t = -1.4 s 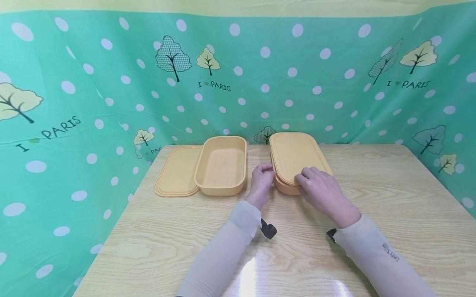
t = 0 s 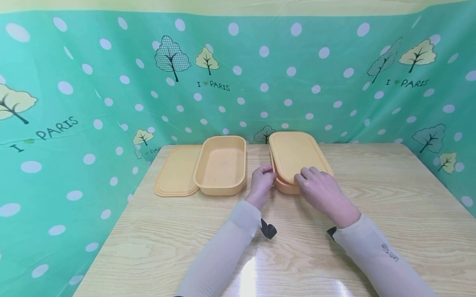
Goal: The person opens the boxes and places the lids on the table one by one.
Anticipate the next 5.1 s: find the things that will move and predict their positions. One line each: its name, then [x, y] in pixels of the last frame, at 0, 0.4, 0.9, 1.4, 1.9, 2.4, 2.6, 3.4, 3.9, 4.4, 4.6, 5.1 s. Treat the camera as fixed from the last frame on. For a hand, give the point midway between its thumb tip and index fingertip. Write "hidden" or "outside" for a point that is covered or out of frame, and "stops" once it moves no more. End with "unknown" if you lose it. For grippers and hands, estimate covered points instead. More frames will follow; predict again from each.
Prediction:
peach plastic box lid: [300, 156] [300, 156] [300, 156] [300, 155] [301, 154] [302, 154] [301, 153] [302, 150] [303, 147] [306, 144] [307, 144] [310, 141]
right hand: [301, 183] [303, 183] [304, 183] [303, 183] [305, 182] [306, 182] [308, 181] [312, 179] [314, 175] [318, 172] [321, 170] [326, 168]

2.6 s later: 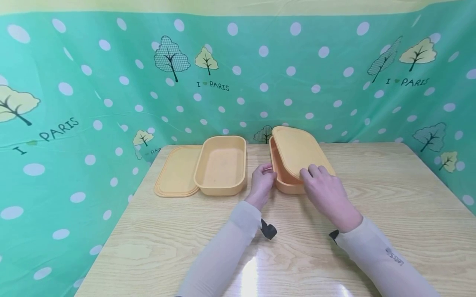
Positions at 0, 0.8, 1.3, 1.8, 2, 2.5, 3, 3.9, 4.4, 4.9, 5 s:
peach plastic box lid: [301, 153] [301, 150] [303, 147] [305, 144] [307, 143] [310, 140] [316, 142] [323, 141] [327, 142] [331, 142] [331, 142]
right hand: [307, 181] [312, 179] [314, 174] [318, 171] [320, 170] [325, 168] [331, 168] [337, 166] [342, 166] [346, 166] [347, 166]

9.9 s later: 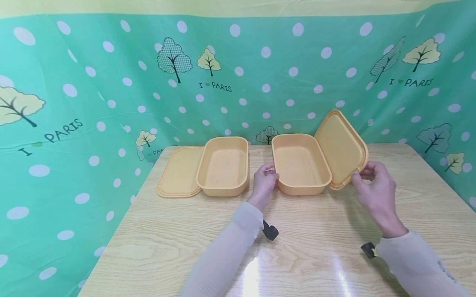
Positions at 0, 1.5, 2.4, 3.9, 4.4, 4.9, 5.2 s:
peach plastic box lid: [341, 149] [340, 152] [337, 154] [341, 157] [342, 157] stops
right hand: [360, 170] [356, 171] [355, 171] [364, 169] [367, 169] [370, 169] [371, 169]

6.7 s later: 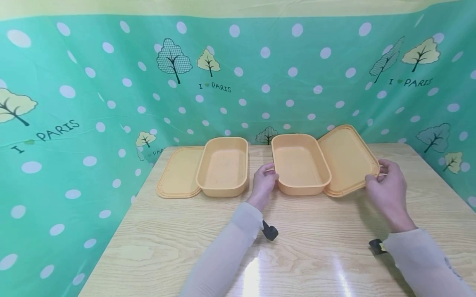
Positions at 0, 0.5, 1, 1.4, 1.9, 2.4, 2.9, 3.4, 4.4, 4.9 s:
peach plastic box lid: [348, 161] [349, 162] [350, 163] [350, 163] [351, 164] [351, 165] [351, 166] [351, 168] stops
right hand: [378, 169] [381, 170] [382, 170] [383, 171] [385, 173] [386, 176] [386, 178] [387, 181] [387, 186] [387, 187]

